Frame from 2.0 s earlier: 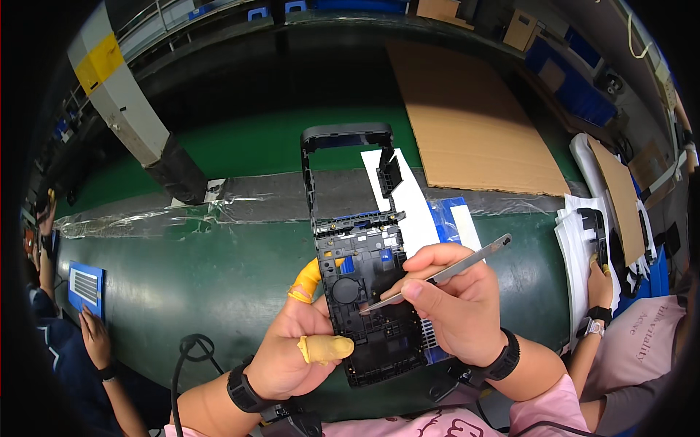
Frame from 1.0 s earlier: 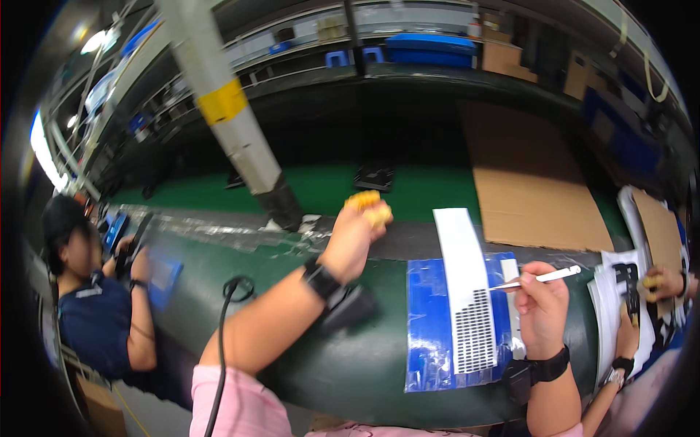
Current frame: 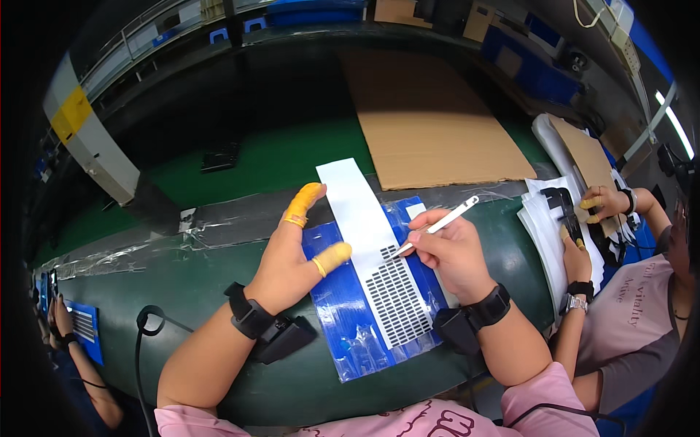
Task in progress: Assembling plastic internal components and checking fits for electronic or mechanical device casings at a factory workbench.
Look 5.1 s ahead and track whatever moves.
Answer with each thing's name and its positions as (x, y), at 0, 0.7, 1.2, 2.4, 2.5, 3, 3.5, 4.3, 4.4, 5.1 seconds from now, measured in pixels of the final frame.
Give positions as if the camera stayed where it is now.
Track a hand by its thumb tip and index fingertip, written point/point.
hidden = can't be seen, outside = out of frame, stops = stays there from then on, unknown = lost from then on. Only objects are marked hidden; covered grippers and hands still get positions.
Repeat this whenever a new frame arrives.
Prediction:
metal tweezers: (433, 228) (434, 229) (430, 233) (439, 228) (439, 227) (438, 228) (439, 228) (476, 214) (497, 211) (515, 211)
black plastic device casing: hidden hidden hidden hidden hidden hidden hidden (502, 137) (502, 137) (436, 135)
left hand: (343, 246)/(321, 188) (324, 239)/(314, 199) (310, 228)/(304, 198) (224, 182)/(241, 172) (224, 182)/(242, 172) (279, 196)/(284, 185) (300, 214)/(305, 197) (377, 141)/(373, 132) (418, 124)/(406, 122) (389, 137)/(392, 130)
right hand: (415, 235)/(415, 224) (412, 240)/(411, 229) (418, 234)/(416, 222) (430, 225)/(428, 217) (430, 224)/(429, 216) (429, 225)/(427, 217) (427, 226)/(427, 218) (483, 206)/(477, 198) (509, 199)/(505, 190) (516, 206)/(510, 199)

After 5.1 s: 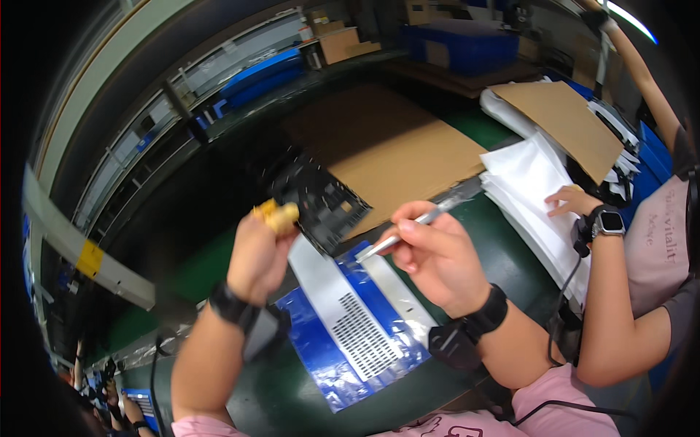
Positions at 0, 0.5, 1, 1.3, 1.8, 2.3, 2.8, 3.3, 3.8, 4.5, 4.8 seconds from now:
metal tweezers: (409, 228) (322, 335) (332, 337) (332, 335) (333, 335) (331, 335) (329, 335) (354, 280) (362, 279) (360, 279) (354, 286)
black plastic device casing: (310, 194) (263, 327) (273, 324) (271, 322) (269, 323) (267, 324) (266, 325) (246, 321) (209, 318) (232, 319) (240, 321)
left hand: (291, 207)/(292, 199) (252, 346)/(256, 317) (264, 347)/(265, 318) (263, 347)/(265, 317) unknown
right hand: (406, 223)/(400, 218) (310, 343)/(309, 326) (320, 346)/(321, 329) (319, 344)/(320, 327) (319, 346)/(317, 328) (319, 343)/(319, 325) (317, 347)/(314, 327) (338, 292)/(337, 276) (346, 293)/(343, 282) (346, 294)/(343, 282) (340, 298)/(338, 282)

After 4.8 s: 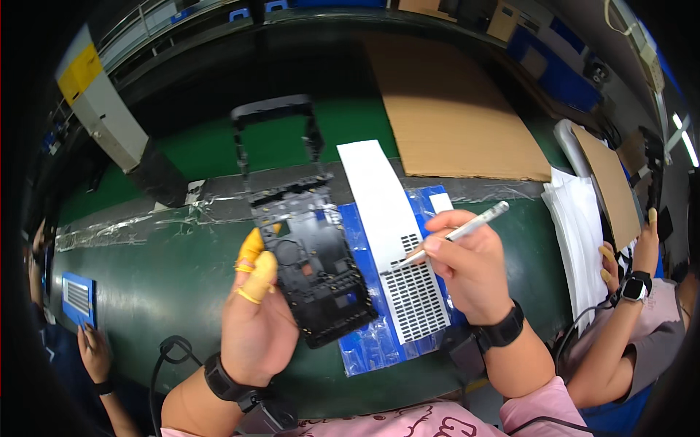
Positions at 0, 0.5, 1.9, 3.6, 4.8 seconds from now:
metal tweezers: (451, 237) (428, 272) (424, 276) (462, 212) (536, 178)
black plastic device casing: (304, 235) (355, 258) (350, 259) (287, 112) (287, 112)
black plastic device casing: hidden hidden hidden (501, 129) (481, 118)
left hand: (267, 254)/(279, 221) (316, 279)/(328, 245) (315, 286)/(327, 247) (292, 233)/(296, 211) (457, 100)/(452, 100)
right hand: (429, 245)/(429, 226) (403, 283)/(400, 257) (400, 285)/(399, 261) (437, 218)/(440, 207) (543, 175)/(531, 160)

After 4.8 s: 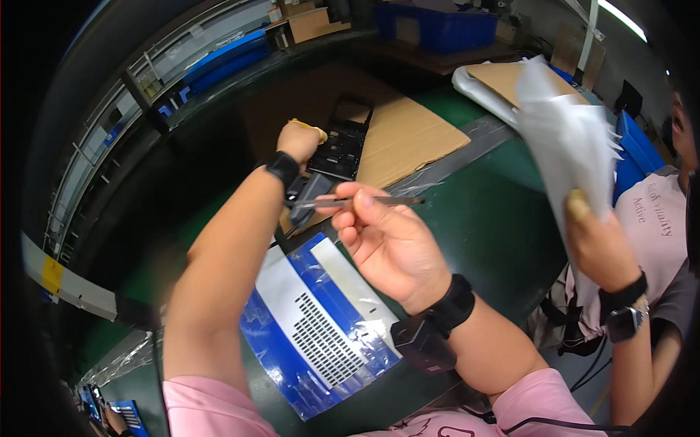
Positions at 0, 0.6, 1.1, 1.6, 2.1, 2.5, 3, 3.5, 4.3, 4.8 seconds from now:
metal tweezers: (359, 201) (303, 341) (298, 346) (300, 346) (326, 266) (336, 270) (335, 268) (324, 280) (293, 335) (295, 334)
black plastic device casing: (341, 142) (221, 330) (226, 335) (225, 335) (194, 330) (195, 337) (208, 332) (223, 333) (256, 339) (259, 338)
left hand: (322, 134)/(320, 135) (229, 351)/(233, 325) (235, 359)/(233, 329) (234, 362)/(230, 329) (226, 375)/(194, 323) (182, 347)/(185, 325) (194, 343)/(198, 321) (203, 346)/(215, 319) (232, 358)/(240, 326) (234, 357)/(240, 326)
right hand: (364, 193)/(344, 186) (285, 354)/(281, 335) (291, 353)/(285, 336) (289, 354)/(283, 338) (314, 273)/(312, 269) (321, 282)/(321, 276) (321, 282)/(318, 274) (311, 289)/(307, 277) (281, 346)/(275, 330) (283, 345)/(277, 330)

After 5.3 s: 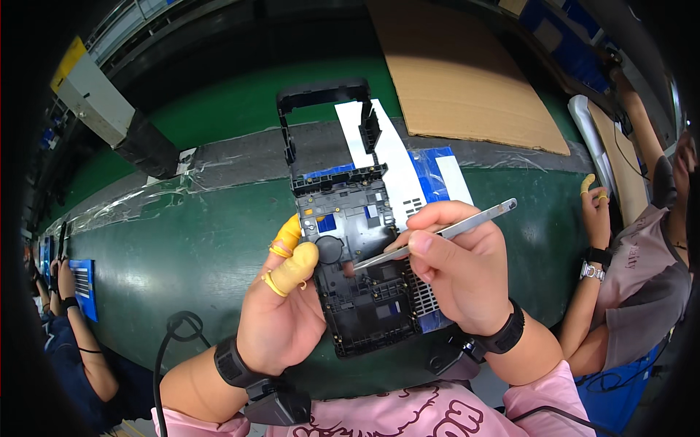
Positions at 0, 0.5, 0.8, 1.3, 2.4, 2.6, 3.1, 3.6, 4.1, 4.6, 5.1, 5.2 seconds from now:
metal tweezers: (437, 236) (489, 192) (506, 189) (486, 190) (456, 190) (453, 192) (453, 193) (454, 190) (462, 177) (465, 184) (478, 193) (480, 193)
black plastic device casing: (348, 229) (275, 80) stops
left hand: (316, 246)/(328, 209) (227, 70)/(231, 67) (234, 327)/(272, 305) unknown
right hand: (417, 239)/(412, 221) (468, 184)/(462, 175) (486, 183)/(481, 175) (477, 181)/(473, 174) (436, 196)/(436, 192) (432, 199)/(432, 194) (432, 201)/(430, 191) (435, 196)/(433, 187) (442, 178)/(438, 170) (445, 195)/(437, 179) (476, 194)/(468, 179) (474, 193)/(466, 178)

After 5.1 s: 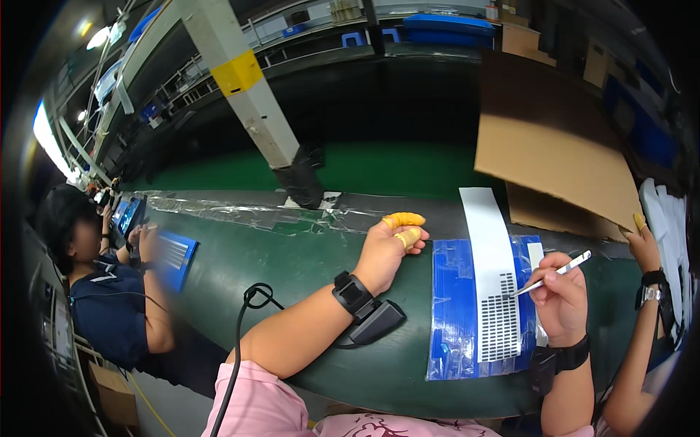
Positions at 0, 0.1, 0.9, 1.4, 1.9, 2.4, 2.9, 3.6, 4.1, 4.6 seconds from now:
metal tweezers: (552, 274) (554, 274) (538, 273) (563, 266) (571, 268) (575, 281) (570, 270) (541, 264) (551, 271) (539, 273)
left hand: (420, 230)/(423, 221) (419, 231)/(422, 221) (416, 239)/(421, 229) (418, 238)/(423, 231) (419, 234)/(422, 226) (444, 249)/(449, 242) (431, 239)/(437, 233) (410, 233)/(415, 226) (428, 243)/(434, 236) (421, 243)/(428, 230)
right hand: (551, 274)/(548, 263) (550, 274)/(547, 263) (532, 270)/(528, 262) (554, 265)/(550, 256) (558, 263)/(555, 256) (568, 277)/(567, 266) (568, 264)/(563, 256) (531, 260)/(529, 254) (549, 264)/(544, 258) (534, 269)/(531, 261)

